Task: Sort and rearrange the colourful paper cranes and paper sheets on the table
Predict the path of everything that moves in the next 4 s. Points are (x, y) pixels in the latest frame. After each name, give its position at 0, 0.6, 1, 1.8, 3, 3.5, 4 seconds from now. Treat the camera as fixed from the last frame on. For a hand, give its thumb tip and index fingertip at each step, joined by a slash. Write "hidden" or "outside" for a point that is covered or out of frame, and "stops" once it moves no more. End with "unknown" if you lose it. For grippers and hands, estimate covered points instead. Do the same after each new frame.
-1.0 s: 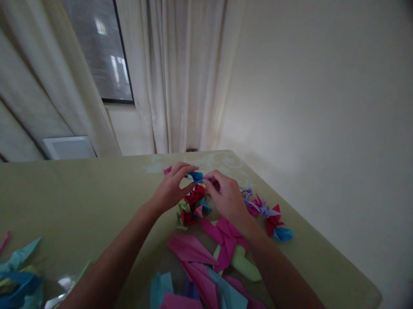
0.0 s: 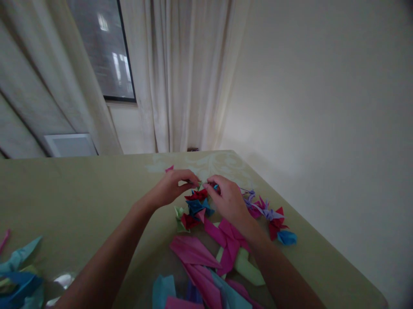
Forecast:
small pink origami piece: (170, 169) (171, 169) (168, 172) (195, 175) (190, 202) stops
small light blue origami piece: (192, 174) (192, 174) (192, 174) hidden (195, 176) (189, 214) (217, 200)
light blue paper crane: outside outside outside outside outside outside (74, 279)
left hand: (196, 185)/(196, 187) (168, 181)/(171, 170) (168, 182)/(170, 180) (189, 178)/(192, 179) (192, 181)/(191, 182) (154, 247)/(162, 228) (77, 288)/(80, 268)
right hand: (205, 185)/(204, 181) (205, 188)/(205, 187) (205, 186)/(205, 186) (205, 185)/(204, 172) (203, 187)/(204, 171) (194, 205)/(193, 205) (212, 184)/(209, 183)

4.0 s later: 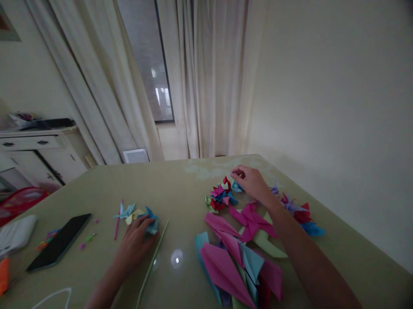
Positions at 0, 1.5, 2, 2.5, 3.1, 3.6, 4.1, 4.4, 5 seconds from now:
light blue paper crane: (152, 227) (264, 187) stops
pale green paper crane: hidden hidden (173, 222) (198, 207) (257, 201) stops
magenta origami piece: (136, 221) (136, 221) (136, 221) (136, 221) (174, 216) (186, 225) (204, 199) (209, 192) (211, 194)
bright blue paper crane: (149, 215) (149, 215) (149, 215) (149, 215) (149, 215) (149, 215) (166, 200) (169, 203) (186, 218)
left hand: (154, 231)/(154, 223) (162, 219)/(169, 213) (187, 220)/(182, 203) (181, 217)/(181, 204) (174, 213)/(176, 213) (189, 224)/(191, 224) (172, 211)/(175, 201) (168, 212)/(172, 204) (187, 222)/(186, 217)
right hand: (232, 175)/(231, 175) (270, 184)/(266, 183) (187, 219)/(187, 216) (208, 199)/(205, 201) (265, 169)/(263, 172) (189, 227)/(191, 221) (211, 194)/(211, 196) (217, 189)/(216, 190) (189, 221)/(189, 212)

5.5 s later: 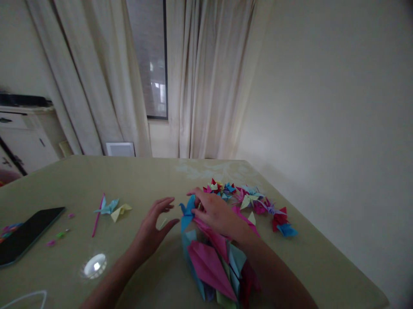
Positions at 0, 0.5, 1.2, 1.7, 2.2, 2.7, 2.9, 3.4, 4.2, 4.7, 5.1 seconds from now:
bright blue paper crane: (188, 212) (251, 191) stops
pale yellow origami piece: (121, 212) (128, 209) (176, 232) (204, 188) (190, 203) stops
light blue paper crane: (108, 208) (108, 208) (108, 208) (132, 206) (155, 201) (195, 201) (228, 183) (248, 191) stops
pale green paper strip: (164, 222) (164, 222) (164, 222) (164, 222) (164, 222) (164, 222) (164, 222) (172, 238) (112, 211) (170, 209) (173, 212)
pink paper strip: (98, 215) (98, 215) (98, 215) (98, 215) (98, 215) (98, 215) (98, 215) (98, 215) (122, 201) (191, 198) (186, 205)
left hand: (171, 215)/(171, 200) (127, 211)/(129, 206) (181, 222)/(184, 228) (136, 207)/(131, 196) (158, 205)/(158, 201) (169, 217)/(168, 206) (155, 227)/(150, 225) (166, 242)/(162, 244) (116, 211)/(119, 216) (174, 216)/(178, 219) (176, 218)/(182, 221)
right hand: (195, 209)/(187, 195) (254, 175)/(254, 170) (179, 224)/(179, 224) (211, 187)/(209, 188) (198, 200)/(196, 199) (201, 200)/(200, 201) (230, 181)/(229, 184) (246, 173)/(245, 174) (229, 177)/(227, 180) (200, 190)/(199, 195) (194, 201)/(190, 204)

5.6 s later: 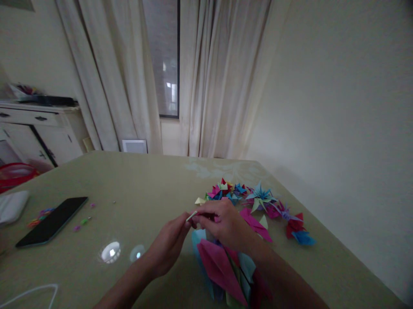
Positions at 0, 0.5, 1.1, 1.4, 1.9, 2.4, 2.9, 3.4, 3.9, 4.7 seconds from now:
pink paper strip: (197, 217) (198, 209) (214, 208) (219, 206) (213, 203) (211, 204) (208, 209) stops
left hand: (191, 221)/(196, 229) (188, 217)/(189, 229) (191, 226)/(197, 230) (188, 220)/(194, 224) (181, 208)/(182, 204) (183, 209)/(182, 210) (187, 214)/(185, 212) (188, 215)/(188, 219) (187, 212)/(187, 223) (191, 216)/(193, 218)
right hand: (195, 218)/(194, 228) (206, 198)/(205, 203) (201, 211)/(199, 219) (215, 192)/(209, 205) (212, 196)/(205, 200) (207, 200)/(202, 203) (203, 204)/(201, 209) (203, 205)/(201, 211) (204, 212)/(199, 208) (202, 204)/(199, 201)

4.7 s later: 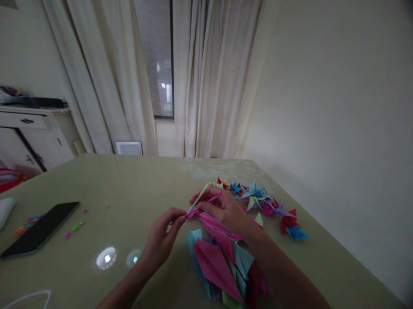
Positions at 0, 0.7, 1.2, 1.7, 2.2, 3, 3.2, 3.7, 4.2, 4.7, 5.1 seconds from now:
pale green paper strip: (192, 207) (193, 208) (197, 206) (199, 212) (197, 214) stops
left hand: (186, 216)/(189, 219) (185, 217)/(189, 220) (189, 221)/(192, 220) (192, 227)/(193, 229) (193, 228)/(192, 233) (190, 226)/(196, 229) (190, 226)/(196, 229) (191, 227)/(193, 230) (189, 227)/(187, 229) (189, 226)/(185, 229) (188, 225)/(189, 226)
right hand: (196, 204)/(193, 201) (197, 204)/(194, 204) (197, 203)/(195, 198) (191, 213)/(191, 216) (191, 217)/(191, 218) (198, 207)/(198, 212) (200, 206)/(196, 209) (199, 207)/(194, 205) (199, 209)/(193, 207) (199, 210)/(192, 209) (198, 212)/(192, 210)

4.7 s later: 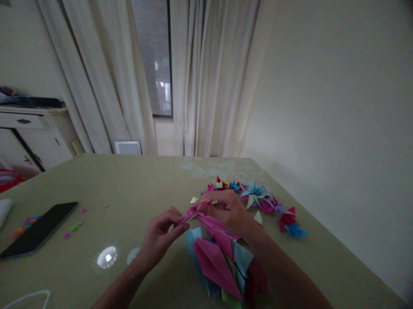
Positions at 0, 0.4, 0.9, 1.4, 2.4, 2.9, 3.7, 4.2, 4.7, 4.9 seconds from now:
pale green paper strip: (194, 215) (194, 215) (195, 216) (190, 210) (185, 205) (120, 204) (103, 205) (90, 216) (71, 232) (71, 232)
pink paper strip: (194, 212) (195, 212) (195, 214) (190, 206) (186, 204) (124, 201) (104, 204) (91, 215) (73, 230) (73, 230)
left hand: (187, 225)/(183, 228) (186, 224)/(187, 225) (186, 223)/(189, 228) (179, 215)/(183, 221) (175, 213)/(180, 211) (119, 207)/(124, 206) (103, 210)/(106, 212) unknown
right hand: (196, 209)/(190, 208) (196, 211)/(190, 209) (196, 209)/(190, 210) (200, 196)/(194, 196) (198, 200)/(191, 202) (246, 171)/(246, 182) (277, 265)/(275, 252) (281, 262)/(278, 253) (279, 261)/(274, 257) (280, 260)/(275, 256)

